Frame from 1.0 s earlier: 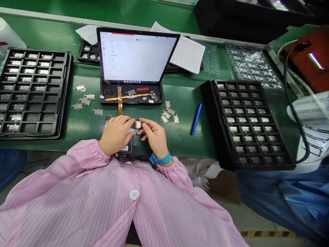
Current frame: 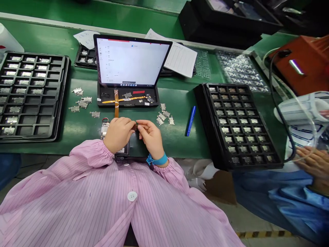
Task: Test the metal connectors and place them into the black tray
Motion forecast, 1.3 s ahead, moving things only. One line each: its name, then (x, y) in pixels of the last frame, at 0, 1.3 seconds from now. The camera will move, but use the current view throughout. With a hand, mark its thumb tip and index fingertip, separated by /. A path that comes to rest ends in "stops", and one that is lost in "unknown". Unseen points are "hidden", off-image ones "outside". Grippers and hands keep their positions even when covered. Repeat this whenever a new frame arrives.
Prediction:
left hand: (133, 130)/(135, 127) (129, 138)/(131, 130)

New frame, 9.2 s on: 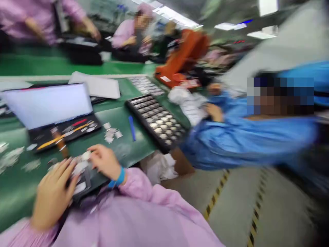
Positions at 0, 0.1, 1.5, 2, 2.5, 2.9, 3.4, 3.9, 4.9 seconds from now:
small silver metal connector: (86, 156) (90, 152) (87, 155) (91, 157) (92, 154) (98, 148) (105, 140) stops
small silver metal connector: (32, 165) (32, 165) (32, 165) (32, 165) (32, 165) (32, 165) (37, 170) (71, 164) (80, 164)
short black flex test cable: hidden hidden hidden (93, 154) (109, 143) (95, 156) (85, 163) (82, 162) (85, 161)
right hand: (91, 158)/(87, 153) (90, 155)/(89, 150) (90, 154)/(89, 154) (95, 153)/(98, 157) (110, 143)/(112, 147) (96, 152)/(100, 156) (86, 162)/(90, 163) (82, 161)/(87, 163) (84, 160)/(89, 164)

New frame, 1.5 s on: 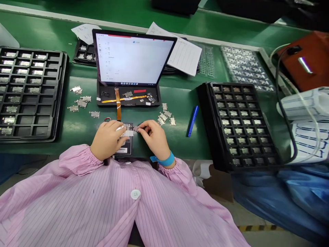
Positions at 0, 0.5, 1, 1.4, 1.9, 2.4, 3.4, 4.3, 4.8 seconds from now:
small silver metal connector: (135, 128) (140, 133) (140, 130) (148, 127) (158, 123) stops
small silver metal connector: (95, 114) (95, 114) (95, 114) (95, 114) (98, 122) (125, 132) (132, 135) (137, 127) (136, 127)
short black flex test cable: hidden (145, 132) (166, 129) (146, 135) (137, 137) (133, 134) (137, 136) hidden hidden
left hand: (128, 136)/(127, 131) (140, 133)/(138, 133) (141, 131)/(142, 132) (118, 125)/(123, 118) (100, 123)/(97, 119) (119, 131)/(121, 136) (127, 139)/(131, 142) (125, 134)/(128, 130) (127, 136)/(129, 129)
right hand: (140, 129)/(139, 129) (148, 132)/(148, 137) (167, 130)/(166, 135) (150, 132)/(150, 137) (139, 137)/(140, 139) (135, 134)/(137, 137) (138, 134)/(139, 139) (139, 129)/(143, 126) (140, 126)/(137, 122)

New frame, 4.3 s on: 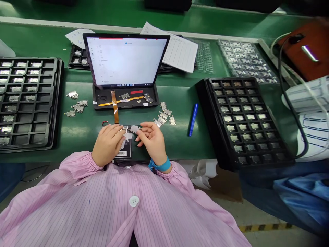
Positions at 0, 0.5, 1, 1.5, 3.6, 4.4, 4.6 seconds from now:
left hand: (124, 137)/(127, 132) (125, 139)/(127, 132) (125, 138)/(129, 132) (132, 134)/(133, 124) unknown
right hand: (137, 131)/(142, 127) (138, 128)/(136, 124) (136, 128)/(135, 124) (141, 126)/(142, 121) (137, 133)/(136, 128) stops

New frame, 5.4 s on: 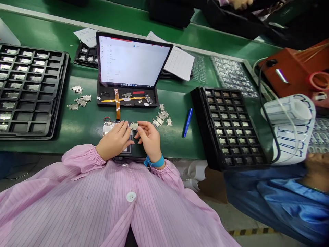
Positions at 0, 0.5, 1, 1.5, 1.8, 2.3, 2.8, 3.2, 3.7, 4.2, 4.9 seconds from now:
small silver metal connector: (134, 126) (134, 125) (133, 126) (135, 128) (133, 135) (138, 130) (152, 120) stops
small silver metal connector: hidden hidden hidden hidden hidden hidden (85, 98) (94, 124) (98, 129) (127, 133) (128, 138)
short black flex test cable: hidden hidden hidden hidden (136, 135) (162, 131) (154, 125) (146, 129) (128, 134) (131, 135) hidden
left hand: (134, 142)/(131, 128) (129, 138)/(130, 127) (130, 138)/(130, 127) (129, 136)/(130, 125) (130, 136)/(133, 136) (134, 131)/(137, 132) (95, 112)/(96, 104) (93, 125)/(93, 123) (98, 129)/(94, 130) (121, 137)/(122, 144) (125, 138)/(125, 145)
right hand: (137, 126)/(137, 123) (137, 129)/(129, 127) (136, 128)/(129, 128) (138, 130)/(136, 130) (134, 137)/(136, 141) (162, 132)/(162, 136) (155, 125)/(155, 130) (147, 128)/(147, 132) (128, 134)/(131, 134) (132, 134)/(133, 132) (130, 138)/(131, 135)

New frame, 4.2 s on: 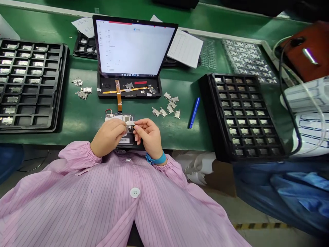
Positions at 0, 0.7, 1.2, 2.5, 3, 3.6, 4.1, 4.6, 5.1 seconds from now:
small silver metal connector: (129, 124) (130, 129) (137, 119) stops
left hand: (123, 129)/(124, 135) (127, 130)/(128, 137) (129, 128)/(131, 119) (127, 128)/(135, 120) (128, 128)/(131, 119) (132, 126)/(134, 114) (138, 119)/(139, 118) (139, 124)/(139, 111) (131, 129)/(133, 120)
right hand: (134, 125)/(136, 124) (132, 129)/(134, 127) (142, 118)/(143, 116) (142, 117)/(142, 114) (141, 117)/(142, 115) (143, 117)/(141, 114) (146, 121)/(141, 119) (147, 121)/(140, 118) (147, 120)/(141, 116)

